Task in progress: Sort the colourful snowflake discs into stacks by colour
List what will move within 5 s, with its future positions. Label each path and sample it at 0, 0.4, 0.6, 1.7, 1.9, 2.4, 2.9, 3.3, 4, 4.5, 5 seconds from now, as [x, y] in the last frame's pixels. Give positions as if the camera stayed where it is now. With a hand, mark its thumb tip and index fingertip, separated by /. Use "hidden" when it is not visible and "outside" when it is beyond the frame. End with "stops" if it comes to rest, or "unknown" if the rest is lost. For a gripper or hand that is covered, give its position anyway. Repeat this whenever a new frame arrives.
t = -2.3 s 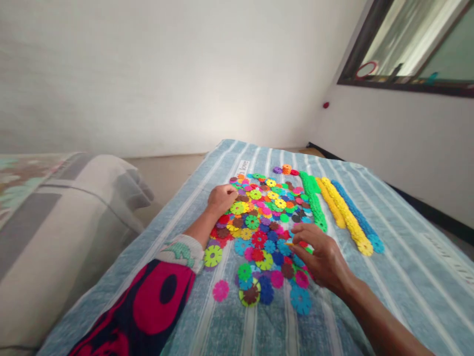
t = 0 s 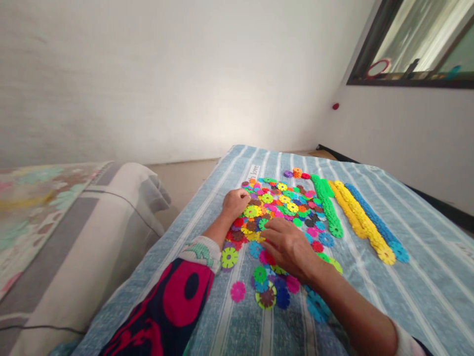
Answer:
light blue snowflake disc: hidden [269, 227] [266, 231] [382, 223] [399, 241] [399, 240] [395, 246] stops
left hand: [247, 198]/[250, 199] [248, 198]/[250, 200] [248, 197]/[251, 200] [248, 192]/[247, 195] [248, 192]/[246, 193] [245, 192]/[246, 192] [248, 194]/[248, 195] [250, 194]/[250, 196] [257, 198]/[256, 202] [284, 208]/[289, 202] [290, 210]/[286, 216]
right hand: [260, 241]/[263, 246] [267, 231]/[267, 230] [266, 232]/[268, 235] [366, 219]/[366, 228] [388, 231]/[392, 241] [392, 238]/[384, 239] [387, 257]/[392, 262] [359, 258]/[364, 266] [300, 269]/[300, 270] [286, 273]/[294, 266] [272, 274]/[285, 265]

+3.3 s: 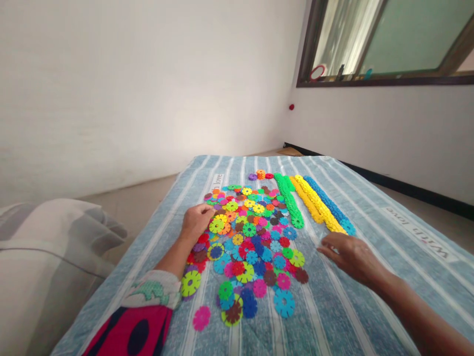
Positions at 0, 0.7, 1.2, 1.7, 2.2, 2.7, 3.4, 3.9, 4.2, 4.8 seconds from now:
left hand: [214, 210]/[215, 212] [220, 212]/[221, 217] [250, 216]/[255, 209] [255, 217]/[252, 224] [250, 210]/[251, 207] [244, 195]/[244, 203] [249, 185]/[246, 193] [245, 188]/[244, 195] [250, 194]/[248, 197] [253, 197]/[250, 195]
right hand: [320, 247]/[326, 254] [268, 276]/[269, 277] [254, 285]/[263, 274] [244, 289]/[257, 275] [244, 289]/[259, 272] [252, 264]/[261, 269] [253, 265]/[255, 268] [254, 265]/[257, 269] [251, 265]/[256, 267] [247, 264]/[257, 266]

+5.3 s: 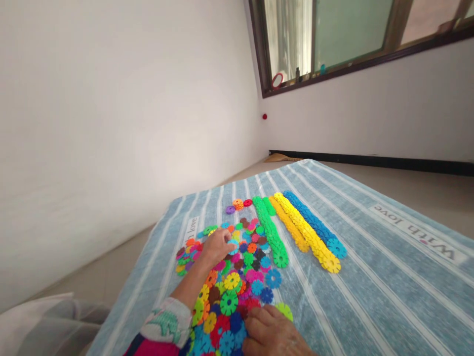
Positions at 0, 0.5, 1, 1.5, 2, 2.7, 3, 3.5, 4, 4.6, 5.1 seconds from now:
light blue snowflake disc: [233, 246] [236, 265] [259, 307] [343, 259] [343, 248] [345, 262] stops
left hand: [231, 246]/[229, 244] [237, 266]/[232, 266] [263, 313]/[255, 307] [250, 315]/[248, 310] unknown
right hand: outside/[250, 347] [255, 331]/[250, 319] [266, 318]/[262, 321] [349, 263]/[341, 262] [353, 250]/[340, 244] [354, 255]/[347, 245] [325, 282]/[319, 272] outside [235, 318]/[234, 311] [232, 326]/[233, 320] [224, 342]/[226, 330]

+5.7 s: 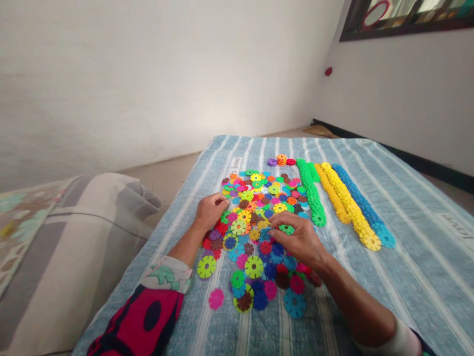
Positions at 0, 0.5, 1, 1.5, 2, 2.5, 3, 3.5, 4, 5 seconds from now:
light blue snowflake disc: [294, 303] [296, 303] [294, 301] [292, 302] [288, 294] [321, 279] [390, 233] [386, 236] [385, 235] [387, 250]
right hand: [272, 232]/[272, 236] [300, 294]/[298, 303] [301, 303]/[287, 294] [298, 300]/[288, 296] [288, 304]/[283, 288] [321, 284]/[320, 282] [397, 238]/[392, 238] [391, 241]/[382, 225] [386, 243]/[379, 224] [260, 266]/[259, 264]

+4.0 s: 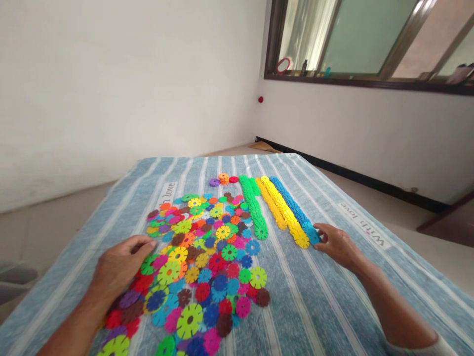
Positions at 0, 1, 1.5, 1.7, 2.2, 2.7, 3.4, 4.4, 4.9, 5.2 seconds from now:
light blue snowflake disc: [315, 237] [315, 253] stops
left hand: [153, 243]/[153, 245] [157, 252]/[160, 254] stops
right hand: [318, 244]/[311, 228] [203, 326]/[202, 323] [202, 327]/[199, 332] outside/[189, 346] outside/[184, 352] [210, 316]/[204, 315] [215, 304]/[213, 302] outside outside outside

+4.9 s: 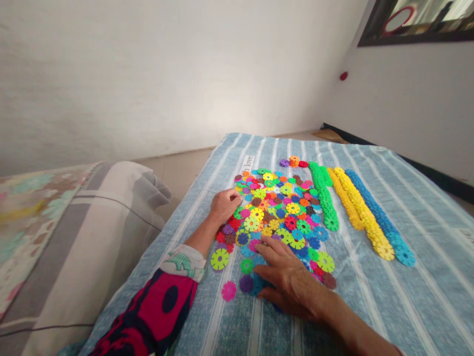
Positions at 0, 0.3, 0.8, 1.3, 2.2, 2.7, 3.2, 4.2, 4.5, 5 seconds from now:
light blue snowflake disc: [258, 285] [261, 287] [268, 275] [316, 264] [402, 243] [405, 247] [407, 251] [408, 260] stops
right hand: [260, 297]/[259, 281] [263, 291]/[263, 283] [271, 275]/[275, 283] [261, 280]/[259, 285] [402, 248]/[391, 246] [413, 251]/[392, 243] [413, 256]/[398, 236] [405, 259]/[399, 242] [377, 252]/[370, 240] [254, 255]/[257, 259]

